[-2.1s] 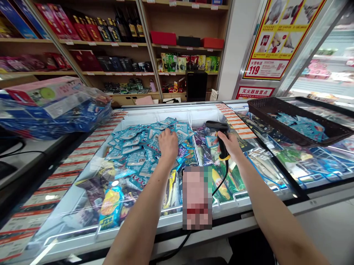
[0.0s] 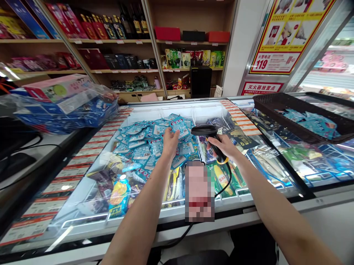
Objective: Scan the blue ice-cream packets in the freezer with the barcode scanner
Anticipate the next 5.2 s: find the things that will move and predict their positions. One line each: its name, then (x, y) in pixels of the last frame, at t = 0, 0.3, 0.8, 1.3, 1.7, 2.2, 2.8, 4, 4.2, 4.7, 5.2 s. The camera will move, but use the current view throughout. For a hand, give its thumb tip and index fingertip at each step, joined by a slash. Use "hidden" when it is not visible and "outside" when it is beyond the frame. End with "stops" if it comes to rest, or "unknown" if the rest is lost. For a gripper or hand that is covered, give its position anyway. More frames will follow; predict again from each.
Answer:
black and yellow barcode scanner: (210, 138) (209, 139) (212, 137) (216, 136) (218, 135) (217, 130) (217, 130) (204, 132) (173, 121) (160, 129) (169, 134)
blue ice-cream packet: (181, 130) (182, 130) (185, 131) (185, 132) (185, 132) (185, 132) (185, 132) (185, 132) (185, 132) (186, 133) (203, 126)
left hand: (179, 130)/(174, 127) (179, 130)/(174, 127) (183, 133)/(180, 127) (186, 134)/(184, 125) (185, 135)/(172, 116) (187, 141)/(169, 112) (117, 130)/(145, 171) (218, 134)/(215, 138) (186, 130)/(181, 131) (175, 135)/(174, 137) (180, 143)/(175, 146)
right hand: (209, 138)/(209, 144) (208, 140)/(207, 144) (210, 135)/(211, 141) (213, 133)/(215, 140) (220, 133)/(226, 144) (204, 135)/(209, 111) (245, 115)/(222, 159) (206, 147)/(208, 137) (199, 133)/(196, 131) (188, 130)/(195, 129) (207, 128)/(212, 130)

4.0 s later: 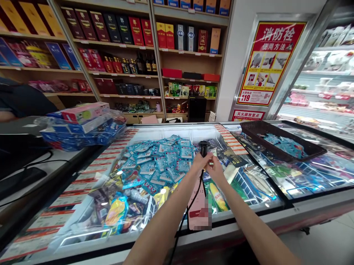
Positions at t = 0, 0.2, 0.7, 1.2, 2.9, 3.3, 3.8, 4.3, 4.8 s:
black and yellow barcode scanner: (204, 149) (183, 141) (174, 147) (180, 150) (177, 150) (175, 149) stops
blue ice-cream packet: (186, 152) (186, 152) (188, 151) (202, 145) (213, 149) stops
left hand: (214, 152)/(211, 155) (190, 148)/(186, 149) (182, 152)/(180, 154) (185, 158)/(181, 160) (181, 156)/(179, 159) (179, 153)/(177, 157) stops
right hand: (205, 162)/(206, 154) (199, 151)/(196, 150) (190, 149)/(195, 148) (205, 147)/(209, 149) (216, 148)/(219, 147) (219, 149)/(223, 148) (215, 152)/(221, 149) (202, 154)/(203, 153) (191, 171)/(192, 163)

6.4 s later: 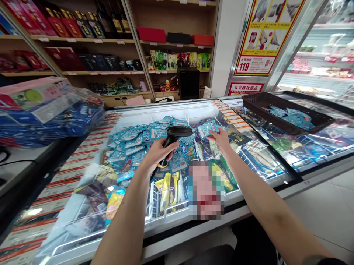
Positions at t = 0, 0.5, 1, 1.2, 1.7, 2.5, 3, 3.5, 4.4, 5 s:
black and yellow barcode scanner: (174, 137) (177, 139) (177, 140) (178, 140) (174, 137) (171, 131) (174, 128) (170, 130) (169, 130) (175, 134)
blue ice-cream packet: (207, 130) (207, 130) (207, 130) (207, 130) (210, 127) (215, 130) (220, 127) stops
blue ice-cream packet: hidden hidden hidden hidden hidden hidden hidden (187, 139) (190, 134) (194, 136)
left hand: (179, 144)/(175, 149) (182, 147)/(178, 150) (182, 148)/(178, 151) (182, 148)/(177, 152) (180, 144)/(176, 147) (177, 140)/(173, 140) (179, 138)/(174, 135) (175, 138)/(170, 137) (175, 140)/(171, 141) (180, 143)/(174, 145)
right hand: (209, 130)/(214, 130) (210, 131)/(213, 128) (209, 131)/(213, 131) (209, 131)/(213, 130) (213, 130)/(217, 125) (214, 135)/(216, 130) (216, 132)/(218, 126) (196, 138)/(199, 132) (198, 135)/(200, 132) (200, 135)/(200, 132)

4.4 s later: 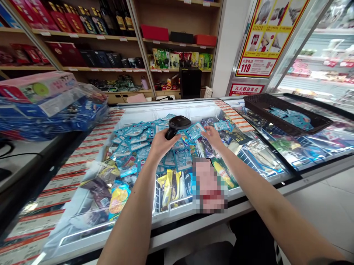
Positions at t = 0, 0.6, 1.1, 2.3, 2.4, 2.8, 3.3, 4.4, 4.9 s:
blue ice-cream packet: (195, 131) (199, 133) (200, 129) (205, 129) (211, 127) (221, 127) (222, 126) (225, 124) (225, 124)
blue ice-cream packet: hidden hidden hidden hidden hidden hidden hidden (194, 145) (195, 134)
left hand: (181, 135)/(176, 137) (186, 139)/(179, 141) (186, 139)/(179, 141) (185, 138)/(179, 140) (184, 138)/(178, 140) (183, 137)/(177, 139) (182, 137)/(177, 139) (174, 133)/(170, 136) (180, 136)/(174, 138)
right hand: (202, 132)/(203, 130) (204, 132)/(204, 130) (205, 131)/(205, 129) (211, 130)/(209, 127) (216, 129)/(213, 128) (220, 132)/(225, 128) (218, 134)/(218, 131) (188, 148)/(191, 147) (204, 131)/(206, 132)

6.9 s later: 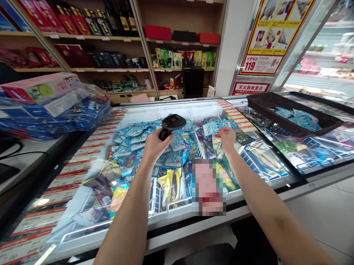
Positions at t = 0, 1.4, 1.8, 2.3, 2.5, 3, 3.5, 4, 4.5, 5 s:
black and yellow barcode scanner: (170, 127) (169, 126) (169, 127) (168, 126) (168, 126) (169, 127) (170, 127) (172, 128) (177, 130) (178, 131)
blue ice-cream packet: (211, 127) (221, 126) stops
blue ice-cream packet: hidden hidden (188, 126) (188, 126) (189, 129) (190, 129) (192, 129) (203, 123) stops
left hand: (174, 135)/(170, 137) (173, 135)/(169, 137) (173, 135)/(169, 138) (172, 134)/(168, 138) (172, 134)/(168, 138) (173, 135)/(169, 138) (174, 136)/(170, 137) (176, 137)/(171, 139) (180, 139)/(175, 141) (182, 139)/(176, 141)
right hand: (220, 128)/(222, 129) (208, 135)/(209, 127) (205, 135)/(201, 125) (199, 134)/(193, 132) (195, 132)/(197, 131) (196, 133)/(199, 129) (198, 131)/(202, 129) (209, 129)/(213, 128) stops

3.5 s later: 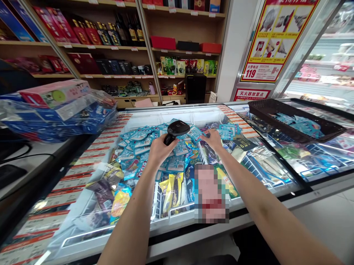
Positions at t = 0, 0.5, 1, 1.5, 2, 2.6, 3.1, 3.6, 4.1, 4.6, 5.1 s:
black and yellow barcode scanner: (174, 132) (176, 133) (181, 134) (182, 135) (182, 136) (179, 133) (179, 133) (177, 131) (174, 131) (177, 132) (178, 132)
blue ice-cream packet: (195, 133) (207, 128) (210, 128) (209, 128) (208, 129) (221, 132) (225, 130) stops
blue ice-cream packet: hidden hidden hidden hidden hidden hidden hidden hidden (193, 134) (198, 136) (205, 137)
left hand: (178, 140)/(174, 141) (180, 141)/(175, 143) (184, 143)/(178, 145) (186, 144)/(180, 146) (186, 144)/(180, 145) (182, 143)/(178, 144) (182, 142)/(178, 144) (181, 141)/(177, 142) (179, 140)/(174, 142) (180, 141)/(176, 143) (181, 142)/(176, 143)
right hand: (201, 136)/(204, 134) (212, 134)/(215, 133) (214, 134)/(218, 134) (214, 134)/(217, 134) (214, 134)/(217, 134) (222, 136)/(224, 132) (218, 139)/(215, 137) (219, 137)/(217, 133) (194, 141)/(194, 133) (199, 137)/(204, 135) (206, 134)/(211, 136)

